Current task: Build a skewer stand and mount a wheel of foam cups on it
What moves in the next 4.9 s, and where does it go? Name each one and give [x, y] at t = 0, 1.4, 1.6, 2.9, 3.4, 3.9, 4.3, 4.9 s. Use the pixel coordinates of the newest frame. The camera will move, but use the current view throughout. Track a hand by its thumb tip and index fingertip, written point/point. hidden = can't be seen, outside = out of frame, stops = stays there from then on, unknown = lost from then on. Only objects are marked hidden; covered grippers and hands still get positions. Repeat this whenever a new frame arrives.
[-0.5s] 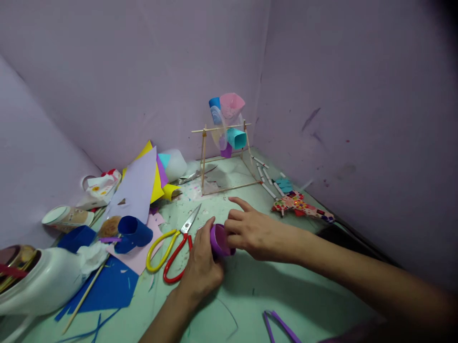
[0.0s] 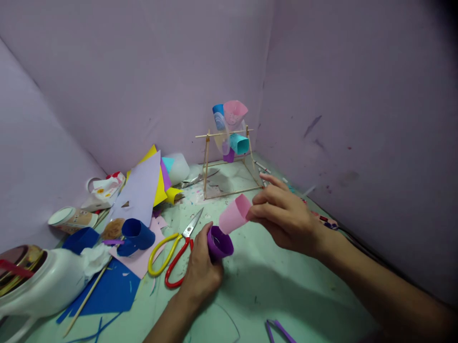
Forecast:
purple foam cup: [220, 244] [210, 244] [209, 243] hidden hidden [193, 231] stops
pink foam tube: [235, 214] [189, 199] [186, 202] stops
white marker with green tip: hidden hidden hidden hidden hidden [327, 234] [326, 222] [304, 235]
left hand: [217, 258]/[213, 222] [211, 255]/[202, 226] [213, 254]/[202, 226] unknown
right hand: [256, 211]/[248, 219] [192, 194]/[186, 197] [206, 193]/[197, 188] [286, 176]/[288, 176] [274, 181]/[279, 181] [300, 201]/[289, 185] [302, 218]/[291, 209] [282, 231]/[274, 239]

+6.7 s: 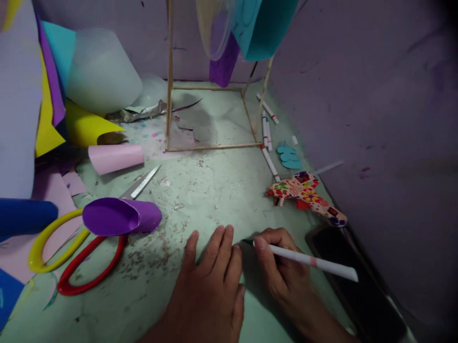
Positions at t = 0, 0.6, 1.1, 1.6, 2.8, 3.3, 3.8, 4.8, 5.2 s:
white marker with green tip: [301, 258] [297, 256] [295, 256] [292, 258] [295, 257] [290, 260] [291, 256] [299, 250] [311, 257]
left hand: [247, 286]/[242, 248] [248, 287]/[243, 248] [248, 288]/[244, 249] [239, 279]/[237, 256] [241, 287]/[241, 258] [239, 291]/[241, 260] [239, 287]/[240, 260] [239, 285]/[240, 253] [240, 285]/[240, 253]
right hand: [257, 242]/[257, 250] [255, 241]/[255, 250] [253, 241]/[253, 248] [250, 243]/[249, 248] [255, 245]/[255, 255] [252, 250]/[253, 262] [258, 252]/[260, 267] [262, 242]/[258, 247] [267, 246]/[264, 249]

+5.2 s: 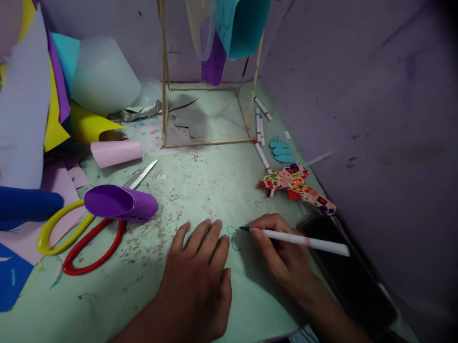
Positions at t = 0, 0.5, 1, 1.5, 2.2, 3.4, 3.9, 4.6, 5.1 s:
white marker with green tip: [296, 239] [289, 235] [285, 234] [283, 234] [282, 234] [282, 232] [289, 231] [286, 232] [289, 229]
right hand: [256, 231]/[254, 234] [249, 231]/[248, 233] [248, 230]/[247, 234] [246, 230]/[245, 234] [247, 231]/[247, 236] [248, 228]/[247, 233] [252, 225]/[252, 232] [250, 225]/[249, 232] [254, 223]/[254, 231]

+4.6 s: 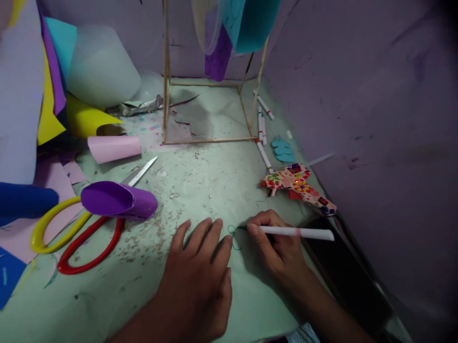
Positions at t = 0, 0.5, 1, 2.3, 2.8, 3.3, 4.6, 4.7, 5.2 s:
white marker with green tip: [287, 232] [291, 229] [288, 229] [289, 231] [292, 234] [290, 232] [295, 253] stops
right hand: [250, 225]/[250, 232] [255, 222]/[254, 231] [254, 222]/[252, 229] [253, 222]/[252, 228] [255, 222]/[257, 232] [256, 226]/[257, 239] [259, 247]/[260, 257] stops

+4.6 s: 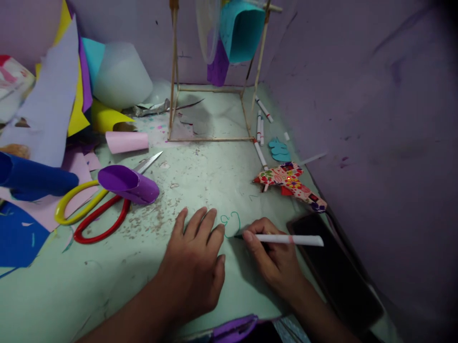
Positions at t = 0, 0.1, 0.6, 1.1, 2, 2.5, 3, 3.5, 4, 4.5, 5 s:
white marker with green tip: [279, 239] [278, 239] [278, 239] [290, 217] [285, 221] [280, 223] [270, 222] [269, 221] [273, 221] [296, 216] [332, 237]
right hand: [247, 233]/[247, 243] [246, 234]/[245, 243] [245, 232]/[246, 241] [253, 208]/[252, 218] [252, 213]/[252, 222] [246, 215]/[247, 222] [237, 213]/[238, 218] [238, 215]/[237, 222] [240, 214]/[240, 222] [264, 204]/[260, 210] [300, 217]/[290, 223]

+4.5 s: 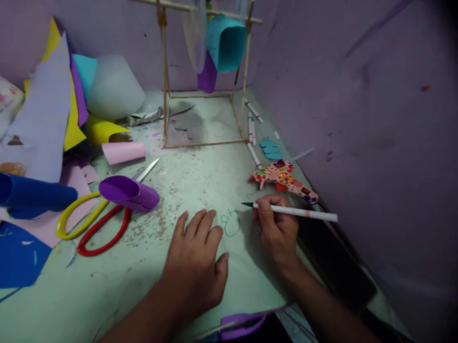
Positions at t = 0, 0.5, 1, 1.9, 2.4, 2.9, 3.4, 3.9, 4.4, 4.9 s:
purple foam cup: [130, 193] [130, 193] [130, 193] [130, 193] [130, 193] [130, 193] [127, 199] [125, 205] [164, 183] [189, 166]
white marker with green tip: [291, 211] [330, 230] [303, 220] [291, 219] [288, 264] outside [239, 241] [223, 179] stops
left hand: [224, 253]/[223, 237] [179, 253]/[190, 249] [184, 249]/[197, 243] [196, 237]/[184, 265] [168, 245]/[172, 263] unknown
right hand: [260, 202]/[257, 208] [294, 211]/[285, 217] [270, 211]/[265, 219] [259, 211]/[257, 222] [254, 228]/[243, 226] outside [227, 180]/[206, 162] [127, 244]/[117, 193] [147, 207]/[160, 175] [175, 175]/[189, 161]

